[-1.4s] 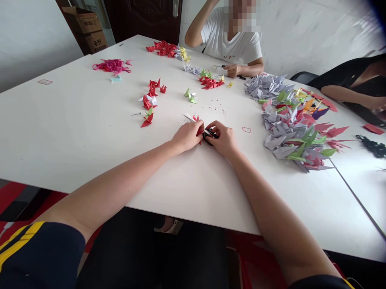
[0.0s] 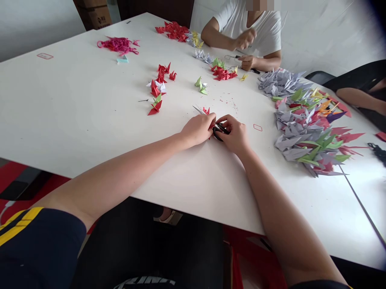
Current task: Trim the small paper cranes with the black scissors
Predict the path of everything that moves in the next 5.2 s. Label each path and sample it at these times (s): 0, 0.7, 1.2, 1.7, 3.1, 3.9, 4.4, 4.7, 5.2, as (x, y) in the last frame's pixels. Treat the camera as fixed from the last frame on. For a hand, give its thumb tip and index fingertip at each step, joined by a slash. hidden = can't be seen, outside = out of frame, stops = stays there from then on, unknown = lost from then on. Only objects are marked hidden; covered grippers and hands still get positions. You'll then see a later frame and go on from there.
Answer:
red paper crane: (212, 126) (212, 126) (213, 126) hidden hidden (204, 116) (202, 113) (198, 108) (196, 105)
left hand: (208, 129)/(213, 128) (208, 129)/(213, 128) (208, 130)/(214, 128) (208, 130)/(215, 128) (208, 130)/(215, 128) (207, 122)/(209, 118) (203, 116)/(204, 111) (201, 111)/(201, 108) (199, 108)/(200, 104)

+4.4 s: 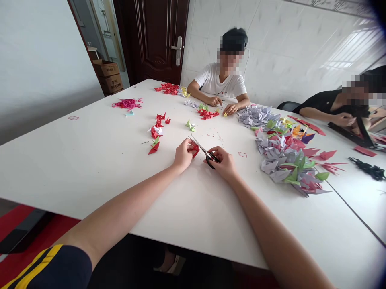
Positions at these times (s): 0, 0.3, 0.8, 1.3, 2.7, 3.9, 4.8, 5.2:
left hand: (195, 151)/(195, 147) (193, 147)/(192, 145) (191, 145)/(192, 142) (188, 144)/(190, 144) (189, 142)/(186, 137) (193, 143)/(188, 139) stops

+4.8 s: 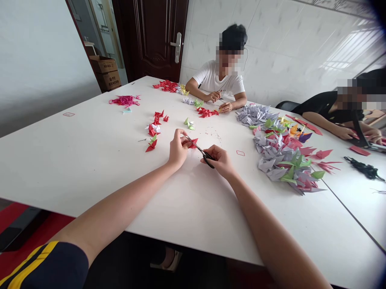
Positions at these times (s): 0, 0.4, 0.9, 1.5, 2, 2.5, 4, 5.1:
black-handled scissors: (203, 153) (202, 152) (202, 151) (201, 151) (201, 150) (209, 151) (213, 149) (212, 148)
red paper crane: (192, 143) (192, 143) (193, 143) (193, 143) (193, 144) (188, 140) (186, 138) (191, 131)
left hand: (189, 143)/(186, 137) (191, 142)/(186, 136) (191, 143)/(187, 136) (191, 143)/(187, 137) (191, 143)/(186, 137) (186, 140)/(184, 136) (183, 140)/(193, 131) (181, 144)/(184, 128)
right hand: (201, 159)/(206, 155) (201, 159)/(206, 154) (199, 160)/(206, 154) (199, 160)/(206, 154) (199, 160)/(206, 154) (209, 158)/(212, 153) (214, 155)/(215, 150) (213, 154)/(212, 150)

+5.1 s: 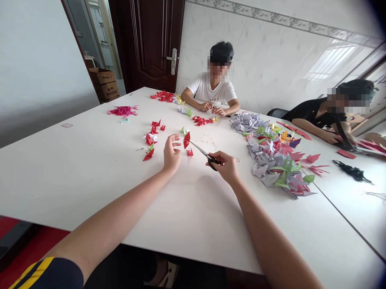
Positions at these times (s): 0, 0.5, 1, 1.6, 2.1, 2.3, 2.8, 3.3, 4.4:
black-handled scissors: (207, 156) (217, 148) (219, 133) (212, 157) (208, 157) (207, 159) (209, 156) (207, 160) (207, 162)
red paper crane: (187, 140) (204, 130) (203, 120) hidden hidden hidden hidden hidden hidden
tiny red paper crane: (190, 153) (190, 153) (190, 153) (189, 153) (186, 152) (184, 151) (181, 148) (184, 147) (186, 150)
left hand: (177, 152)/(180, 137) (174, 153)/(176, 142) (175, 154)/(179, 146) (185, 157)/(192, 153) (189, 149)/(190, 152) (188, 148)/(186, 150) stops
right hand: (209, 162)/(208, 158) (218, 157)/(218, 152) (214, 134)/(221, 135) (209, 162)/(214, 161) (207, 165)/(210, 161) (205, 167)/(208, 162) (211, 164)/(212, 158) (211, 167)/(209, 162) (211, 169)/(210, 164)

